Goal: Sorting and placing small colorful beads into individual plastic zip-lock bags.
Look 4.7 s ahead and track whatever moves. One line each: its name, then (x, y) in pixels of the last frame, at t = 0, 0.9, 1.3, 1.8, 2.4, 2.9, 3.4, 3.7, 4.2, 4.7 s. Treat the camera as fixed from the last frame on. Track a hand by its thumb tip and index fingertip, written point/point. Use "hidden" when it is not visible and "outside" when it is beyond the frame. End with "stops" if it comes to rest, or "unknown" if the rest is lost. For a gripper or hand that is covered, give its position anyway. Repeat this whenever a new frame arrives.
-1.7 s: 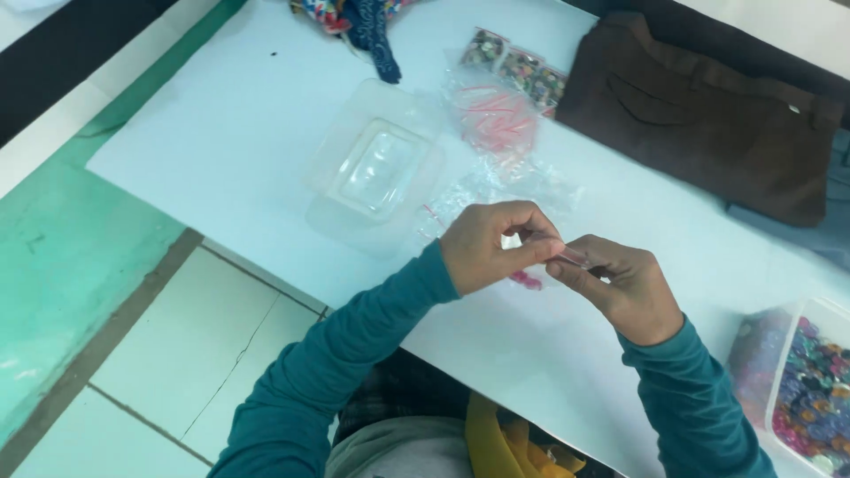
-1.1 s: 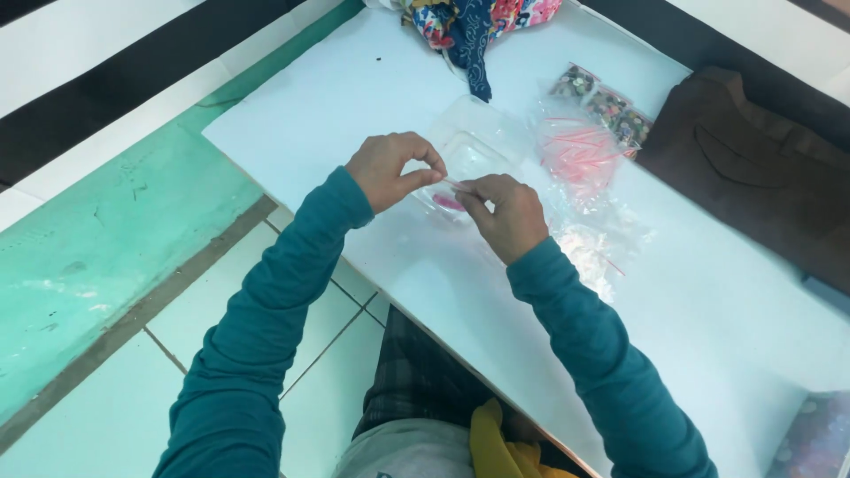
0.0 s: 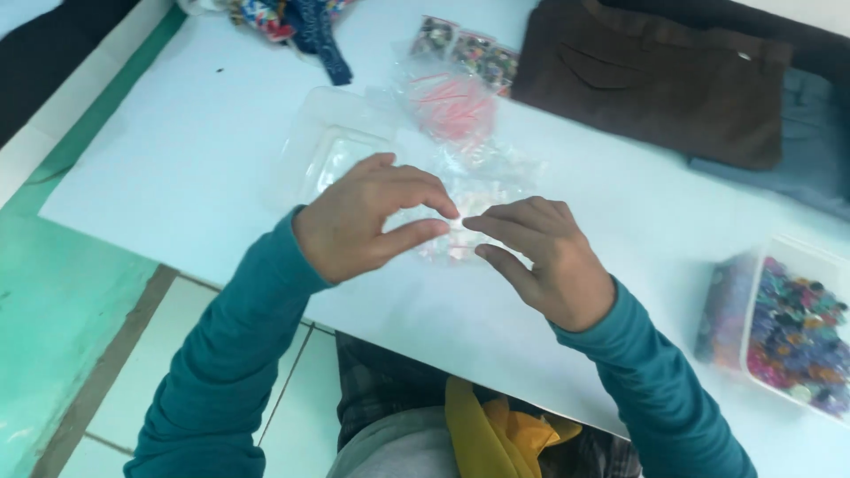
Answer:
translucent purple bead: hidden hidden hidden hidden (646, 240) (597, 236) stops
left hand: (446, 232)/(452, 219) (777, 349)/(758, 353) (766, 300)/(766, 303) (766, 312)/(769, 310) (636, 215)/(627, 210) (584, 235)/(586, 228) (709, 240)/(710, 231) (777, 318)/(765, 312) (750, 319)/(750, 318) (756, 316)/(755, 314)
right hand: (480, 248)/(469, 226) (774, 361)/(762, 343) (823, 341)/(816, 324) (784, 338)/(792, 321) (650, 245)/(658, 229) (601, 240)/(605, 227) (730, 275)/(727, 266) (799, 329)/(801, 317) (757, 340)/(759, 326) (756, 341)/(761, 333)

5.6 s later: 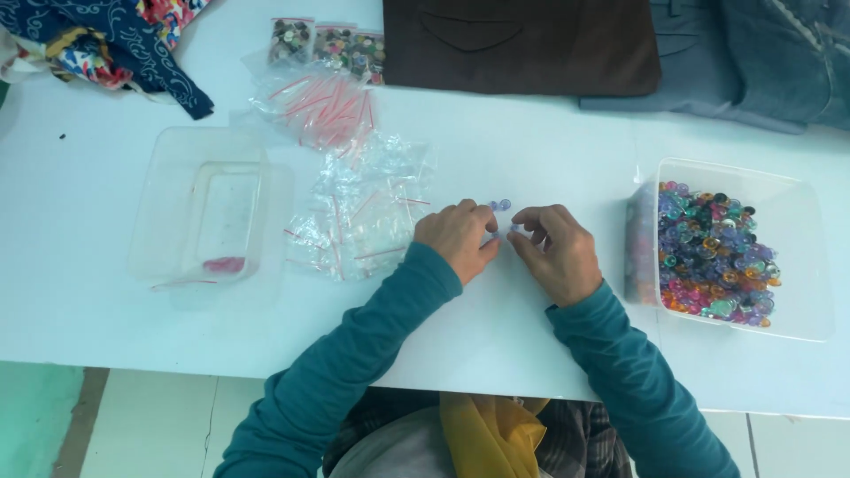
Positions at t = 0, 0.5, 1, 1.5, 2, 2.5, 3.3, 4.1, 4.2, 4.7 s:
translucent purple bead: hidden hidden hidden hidden hidden hidden (537, 232) (488, 257) stops
translucent purple bead: hidden hidden hidden hidden hidden hidden (598, 243) (504, 255) stops
left hand: (496, 244)/(489, 228) (494, 243)/(487, 226) (587, 238)/(591, 225) (678, 247)/(675, 251) (676, 237)/(670, 243) (678, 239)/(677, 235) (539, 242)/(539, 224) (491, 266)/(488, 248) (493, 264)/(490, 243) (668, 251)/(666, 240)
right hand: (518, 234)/(520, 220) (509, 236)/(512, 223) (637, 233)/(638, 223) (696, 268)/(698, 256) (689, 270)/(697, 266) (690, 260)/(700, 250) (612, 249)/(611, 236) (513, 259)/(511, 249) (516, 258)/(515, 248) (691, 248)/(695, 235)

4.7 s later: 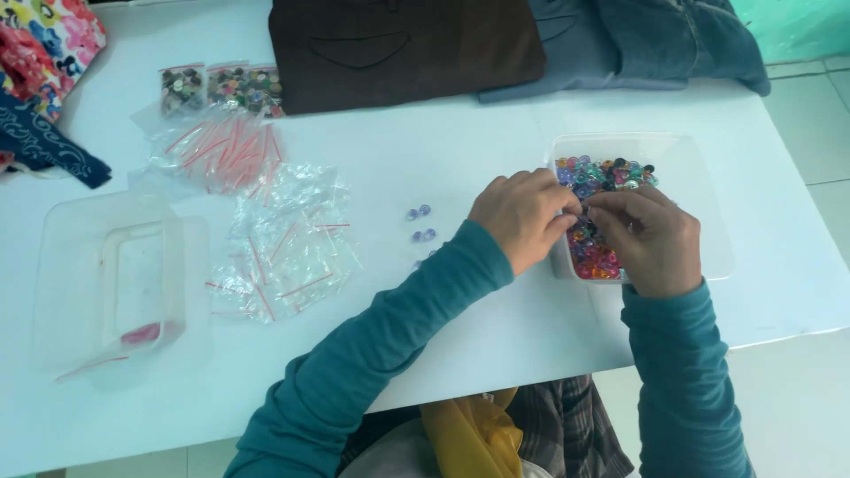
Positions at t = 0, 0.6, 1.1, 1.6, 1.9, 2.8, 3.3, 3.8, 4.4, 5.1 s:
translucent purple bead: hidden hidden hidden (472, 267) (442, 280) hidden hidden hidden hidden (428, 286)
translucent purple bead: hidden hidden hidden hidden hidden hidden hidden hidden (482, 280) (413, 318)
left hand: (571, 221)/(568, 212) (582, 203)/(579, 210) (589, 197)/(579, 195) (425, 292)/(419, 275) (416, 294)/(409, 281) (531, 251)/(530, 236) (585, 216)/(582, 222) (588, 207)/(586, 217) (483, 283)/(474, 277) (414, 324)/(410, 311)
right hand: (591, 214)/(592, 201) (600, 230)/(601, 224) (603, 201)/(607, 195) (472, 273)/(470, 258) (442, 284)/(437, 275) (556, 258)/(556, 247) (601, 248)/(603, 237) (600, 245)/(600, 234) (574, 254)/(576, 249) (428, 310)/(425, 305)

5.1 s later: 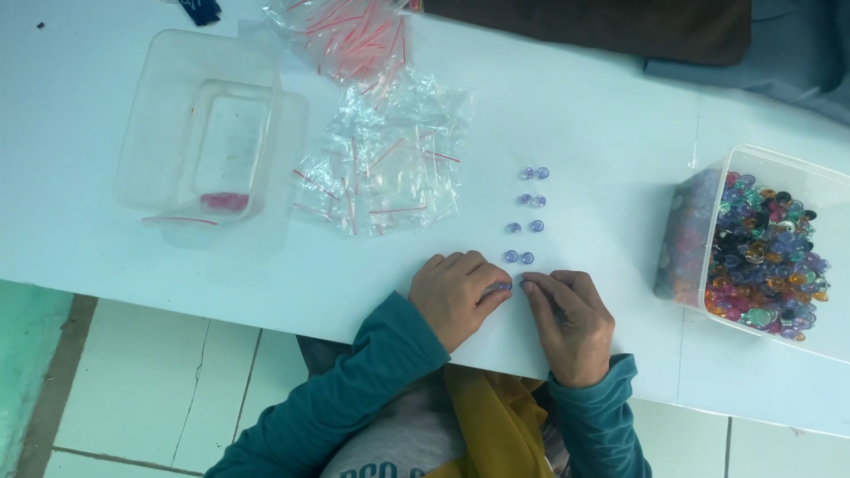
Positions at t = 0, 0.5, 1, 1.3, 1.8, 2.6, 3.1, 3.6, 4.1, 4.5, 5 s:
clear zip-lock bag with red strip: (397, 190) (397, 190) (397, 190) (409, 192) (489, 175) (553, 150) (553, 158) (557, 162) (560, 181) (540, 131) (536, 123)
left hand: (506, 293)/(505, 277) (478, 276)/(478, 259) (394, 228)/(393, 205) (393, 218)/(389, 205) (476, 183)/(472, 171) (546, 142)/(529, 156) (549, 141)/(534, 169) (569, 184)/(581, 129) (562, 209)/(583, 144) (565, 170)/(561, 102) (562, 160)/(551, 90)
right hand: (534, 286)/(531, 279) (535, 278)/(535, 265) (446, 224)/(442, 209) (423, 220)/(418, 203) (509, 183)/(502, 162) (549, 181)/(572, 152) (544, 194)/(569, 158) (561, 186)/(566, 185) (556, 192)/(565, 167) (599, 168)/(599, 149) (536, 172)/(538, 164)

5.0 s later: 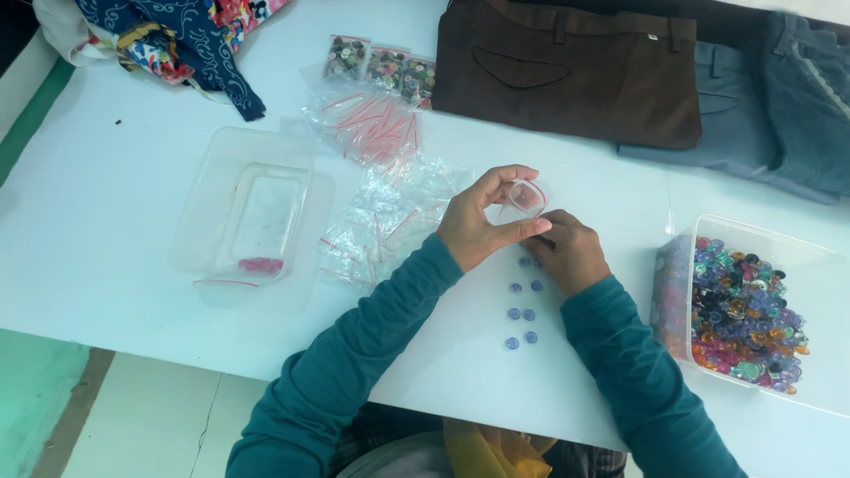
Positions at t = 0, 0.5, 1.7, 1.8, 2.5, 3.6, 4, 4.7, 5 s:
clear zip-lock bag with red strip: (523, 200) (529, 219) (524, 210) (520, 205) (525, 210) (517, 200) (521, 202) (539, 231) (537, 233)
translucent purple bead: (537, 285) (537, 285) (537, 285) (537, 285) (537, 285) (538, 283) (549, 268) (577, 232) hidden
left hand: (546, 230)/(532, 176) (546, 247)/(541, 191) (543, 238)/(538, 185) (541, 233)/(534, 178) (540, 237)/(538, 183) (539, 227)/(532, 174) (538, 228)/(533, 175) (554, 258)/(553, 204) (557, 259)/(553, 206)
right hand: (527, 238)/(529, 231) (559, 221)/(561, 209) (551, 235)/(553, 221) (537, 257)/(539, 239) (533, 258)/(532, 247) (544, 278)/(544, 257) (513, 289)/(507, 273) (573, 232)/(576, 219) (566, 235)/(565, 222)

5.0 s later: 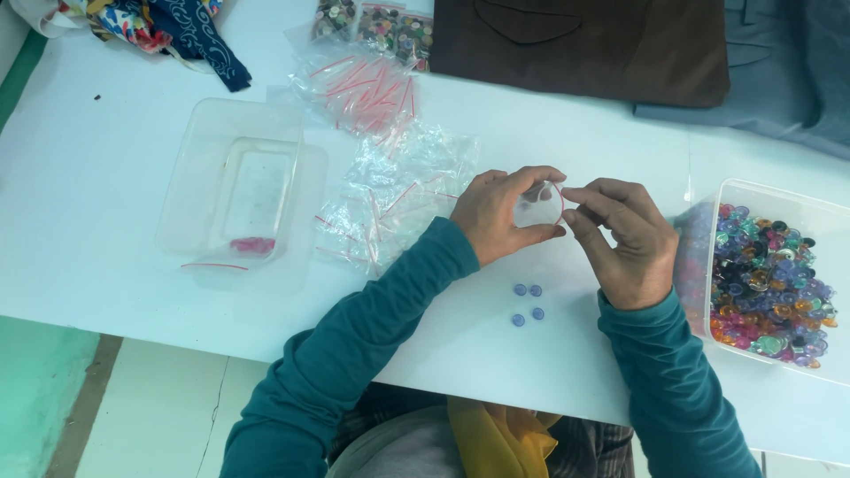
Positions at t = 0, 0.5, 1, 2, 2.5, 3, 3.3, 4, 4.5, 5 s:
clear zip-lock bag with red strip: (541, 206) (532, 187) (533, 188) (555, 234) (545, 206) (541, 202) (542, 204) (531, 205) (522, 239) (575, 197)
translucent purple bead: (538, 313) (538, 313) (538, 313) (538, 313) (538, 313) (571, 270) (594, 240) hidden hidden hidden
left hand: (562, 234)/(558, 177) (549, 216)/(545, 158) (550, 217)/(548, 158) (574, 267)/(579, 213) (563, 238)/(561, 183) (560, 235)/(558, 180) (559, 234)/(559, 177) (548, 199)/(557, 161) (550, 188)/(575, 185) (543, 223)/(558, 188)
right hand: (572, 209)/(570, 194) (536, 295)/(529, 272) (526, 297)/(514, 283) (581, 247)/(592, 222) (535, 324)/(535, 293) (511, 326)/(503, 317) (578, 242)/(572, 230) (594, 191)/(596, 176) (534, 228)/(536, 213) (584, 195)/(584, 187)

